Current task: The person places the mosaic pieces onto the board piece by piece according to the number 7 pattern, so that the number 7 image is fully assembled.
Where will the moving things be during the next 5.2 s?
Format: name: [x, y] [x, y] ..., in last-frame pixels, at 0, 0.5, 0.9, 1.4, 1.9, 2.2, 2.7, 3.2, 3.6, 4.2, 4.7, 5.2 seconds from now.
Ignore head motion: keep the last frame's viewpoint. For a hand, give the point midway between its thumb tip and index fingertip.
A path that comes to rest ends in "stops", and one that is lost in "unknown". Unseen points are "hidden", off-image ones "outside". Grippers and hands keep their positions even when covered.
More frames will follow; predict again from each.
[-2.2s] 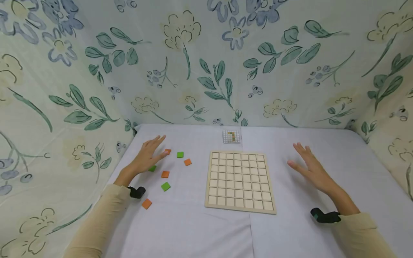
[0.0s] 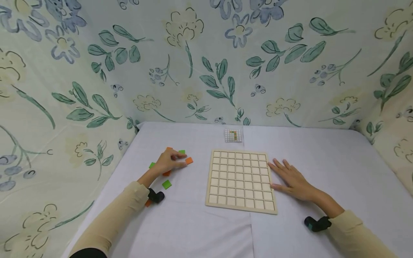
orange square mosaic tile: [189, 161] [189, 160] [189, 160] [190, 158] [195, 155] [205, 155] [218, 156] [227, 157] [230, 160] stops
left hand: [189, 161] [190, 162] [191, 161] [191, 159] [197, 156] [207, 156] [220, 156] [229, 158] [233, 160] [234, 161] [234, 161] [227, 153]

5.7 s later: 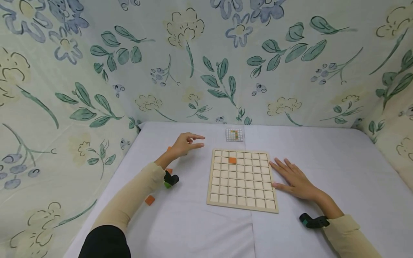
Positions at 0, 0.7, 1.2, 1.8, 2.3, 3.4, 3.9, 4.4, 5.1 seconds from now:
green square mosaic tile: [183, 152] [183, 152] [184, 152] [184, 152] [184, 151] [208, 150] [225, 152] [238, 155] [241, 158]
left hand: [207, 142] [189, 147] [187, 151] [186, 153] [186, 152] [211, 151] [228, 154] [242, 156] [246, 160]

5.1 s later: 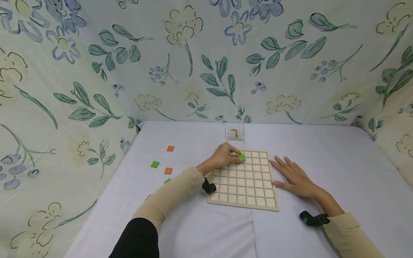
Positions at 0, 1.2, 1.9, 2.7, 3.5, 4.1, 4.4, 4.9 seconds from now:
left hand: [246, 158] [245, 159] [246, 157] [227, 143] [185, 150] [170, 163] [168, 168] [168, 170]

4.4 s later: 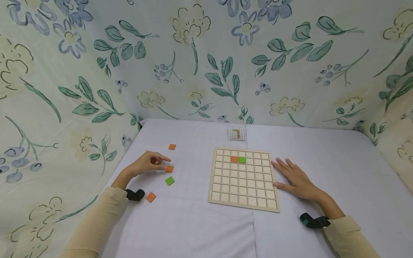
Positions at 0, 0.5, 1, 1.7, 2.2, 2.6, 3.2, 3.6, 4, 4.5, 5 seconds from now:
orange square mosaic tile: [170, 169] [170, 169] [169, 169] [169, 170] [170, 167] [172, 163] [188, 152] [199, 150] [215, 151] [231, 151] [245, 154]
left hand: [170, 166] [169, 169] [170, 170] [169, 170] [170, 168] [174, 164] [190, 155] [201, 153] [218, 152] [234, 153] [248, 156]

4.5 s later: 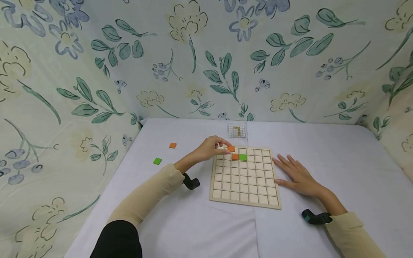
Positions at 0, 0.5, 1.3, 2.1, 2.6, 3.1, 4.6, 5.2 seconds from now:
orange square mosaic tile: [231, 148] [245, 151] [253, 156] stops
left hand: [234, 150] [249, 153] [257, 157] [255, 158] [255, 158] [255, 159] [226, 142] [196, 144]

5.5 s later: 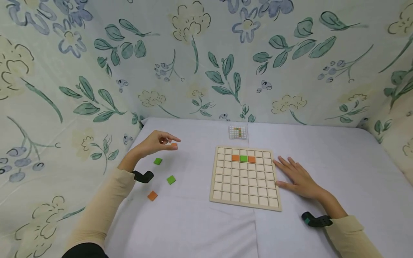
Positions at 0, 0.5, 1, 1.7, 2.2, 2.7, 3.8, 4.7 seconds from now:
green square mosaic tile: [158, 161] [158, 161] [158, 161] [158, 161] [158, 161] [158, 157] [185, 149] [217, 152]
left hand: [181, 146] [163, 151] [157, 157] [158, 161] [158, 161] [158, 158] [186, 151] [218, 154]

